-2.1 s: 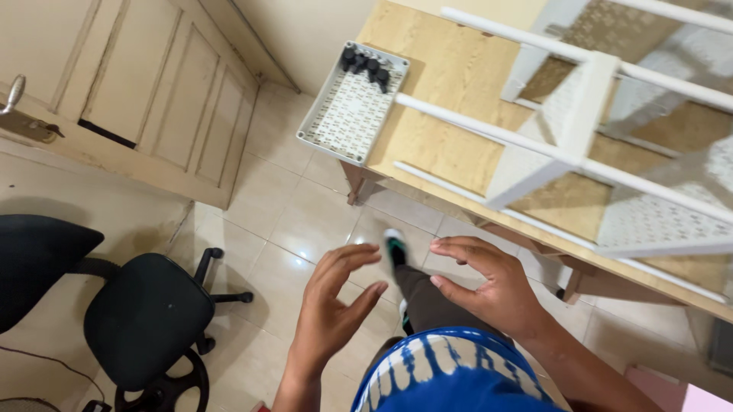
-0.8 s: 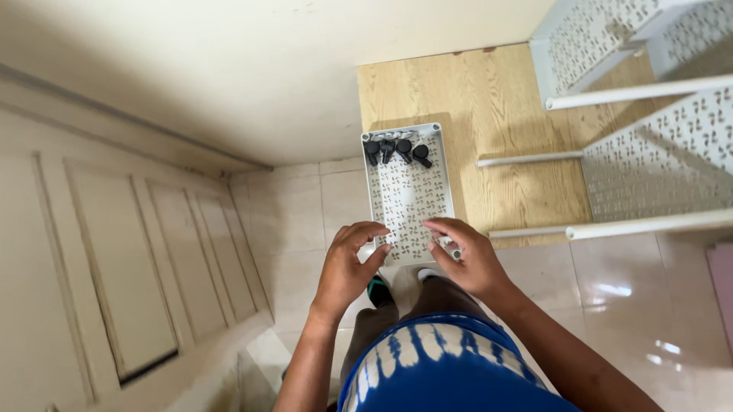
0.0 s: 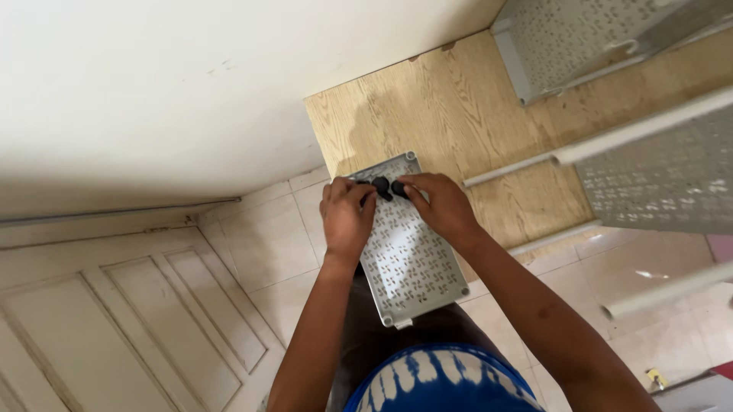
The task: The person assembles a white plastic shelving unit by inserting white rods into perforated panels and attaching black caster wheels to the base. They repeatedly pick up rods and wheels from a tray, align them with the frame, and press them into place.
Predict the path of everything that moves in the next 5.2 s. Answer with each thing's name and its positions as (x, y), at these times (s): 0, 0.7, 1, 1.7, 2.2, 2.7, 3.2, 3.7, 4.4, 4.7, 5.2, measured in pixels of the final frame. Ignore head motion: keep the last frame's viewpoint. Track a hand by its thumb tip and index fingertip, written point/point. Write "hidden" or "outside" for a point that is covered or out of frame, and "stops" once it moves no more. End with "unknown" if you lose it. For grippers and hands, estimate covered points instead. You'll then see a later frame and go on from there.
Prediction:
small white plastic hook: hidden hidden (399, 168) (415, 289) (518, 406) outside outside outside outside outside outside
left hand: (374, 195)/(373, 189) (387, 178)/(387, 175) (388, 181)/(387, 176) (403, 283)/(399, 272) (486, 376)/(494, 359) outside outside outside outside outside outside
right hand: (406, 190)/(400, 178) (394, 180)/(395, 175) (411, 173)/(415, 170) (422, 311)/(428, 306) outside/(534, 402) outside outside outside outside outside outside

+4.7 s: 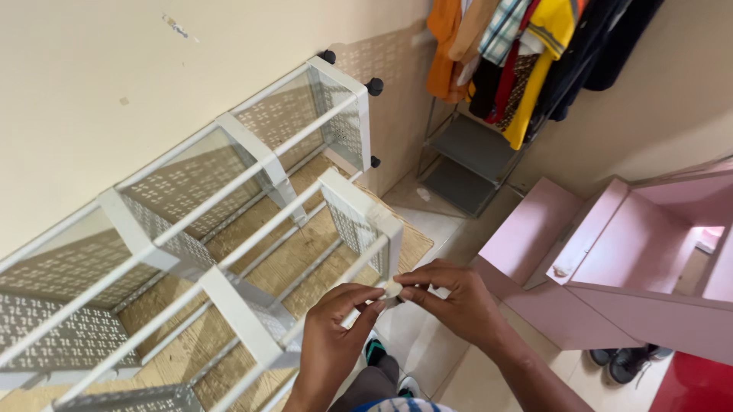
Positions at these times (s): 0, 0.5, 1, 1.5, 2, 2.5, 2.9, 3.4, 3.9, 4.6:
small white plastic hook: (392, 290) (380, 234) (376, 225) (373, 229) (368, 228) (361, 245) (361, 245) (361, 245) (361, 245) hidden
left hand: (381, 305)/(380, 290) (373, 250)/(372, 240) (370, 233)/(367, 226) (376, 242)/(371, 238) (377, 247)/(375, 248) (365, 246)/(364, 252) (365, 271)/(346, 271) (393, 342)/(359, 351) outside outside
right hand: (405, 293)/(398, 277) (397, 240)/(389, 230) (391, 233)/(385, 229) (392, 235)/(387, 231) (392, 234)/(383, 229) (394, 230)/(378, 222) (409, 220)/(393, 205) (428, 283)/(399, 247) outside outside

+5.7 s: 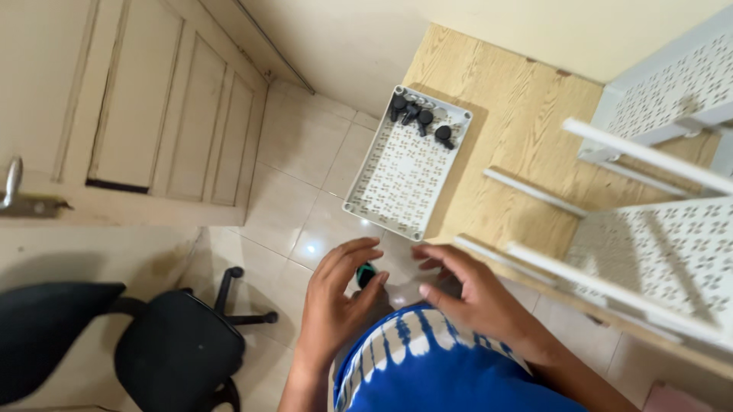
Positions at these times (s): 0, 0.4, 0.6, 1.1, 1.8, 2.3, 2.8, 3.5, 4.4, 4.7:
small white plastic hook: hidden hidden hidden hidden hidden hidden (482, 83) (434, 157) (513, 404) outside
left hand: (385, 277)/(379, 253) (374, 194)/(375, 175) (396, 172)/(397, 153) (438, 109)/(436, 104) (453, 90)/(449, 94) (455, 91)/(455, 90) (469, 81)/(474, 63) (421, 162)/(427, 157) (492, 387)/(499, 378) outside
right hand: (422, 291)/(415, 248) (417, 224)/(417, 194) (425, 199)/(424, 176) (468, 126)/(468, 112) (460, 94)/(461, 91) (461, 90)/(465, 91) (490, 88)/(496, 86) (426, 156)/(453, 139) outside outside

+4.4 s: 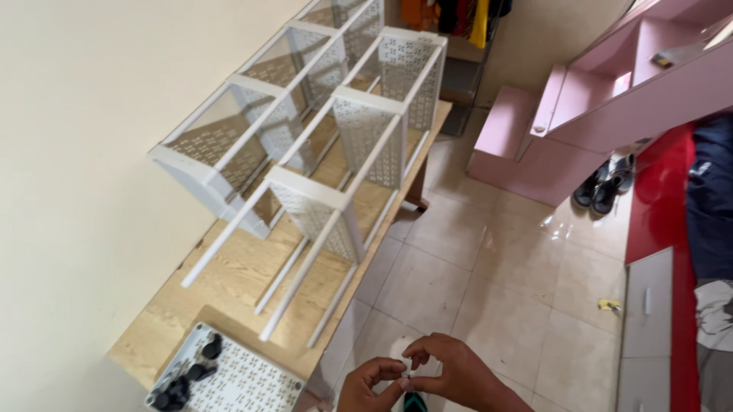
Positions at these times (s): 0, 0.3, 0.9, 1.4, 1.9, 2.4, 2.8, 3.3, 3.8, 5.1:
small white plastic hook: (408, 372) (434, 336) (431, 257) (437, 207) (479, 94) (474, 58) (454, 40) (424, 14) (423, 20) (417, 25)
left hand: (404, 382)/(401, 370) (428, 348)/(427, 342) (422, 274)/(425, 268) (417, 219)/(426, 214) (474, 99)/(474, 94) (471, 65)/(471, 57) (453, 37)/(449, 34) outside (423, 1)/(420, 0) outside
right hand: (408, 387)/(406, 355) (445, 339)/(439, 328) (442, 244)/(437, 243) (445, 187)/(441, 187) (489, 72)/(484, 76) (482, 37)/(477, 39) (460, 20)/(458, 23) (430, 7)/(427, 11) (425, 13)/(424, 17) outside/(426, 9)

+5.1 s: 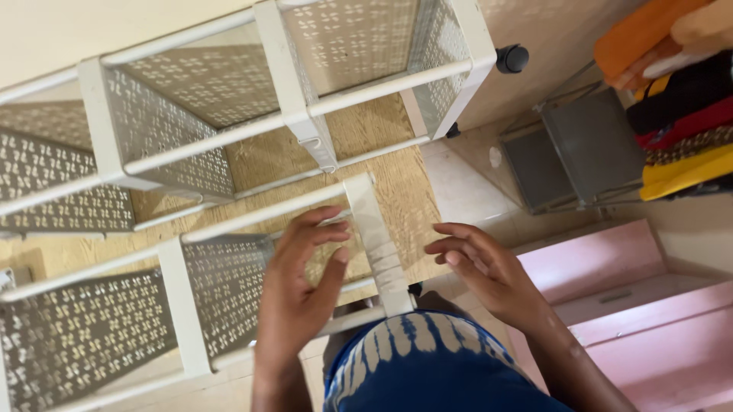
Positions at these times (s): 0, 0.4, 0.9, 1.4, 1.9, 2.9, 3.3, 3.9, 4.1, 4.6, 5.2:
left hand: (346, 253)/(349, 237) (332, 347)/(328, 329) outside outside outside outside outside outside outside outside outside
right hand: (447, 257)/(434, 231) (454, 318)/(443, 276) outside/(398, 373) outside outside outside outside outside outside outside outside

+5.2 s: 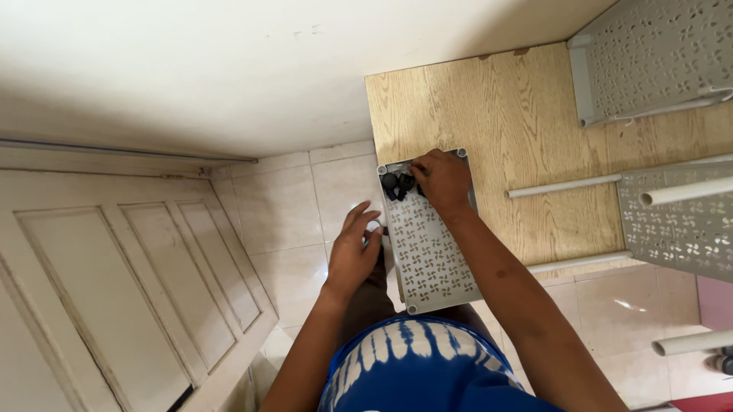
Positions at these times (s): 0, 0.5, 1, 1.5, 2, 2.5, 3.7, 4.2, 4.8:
small white plastic hook: hidden (427, 191) (440, 315) outside outside outside outside outside outside
left hand: (380, 229)/(377, 213) (375, 238)/(377, 222) (435, 311)/(438, 307) outside outside outside/(704, 407) outside outside outside
right hand: (412, 169)/(415, 165) (433, 199)/(440, 190) (450, 336)/(453, 329) outside outside outside outside outside outside

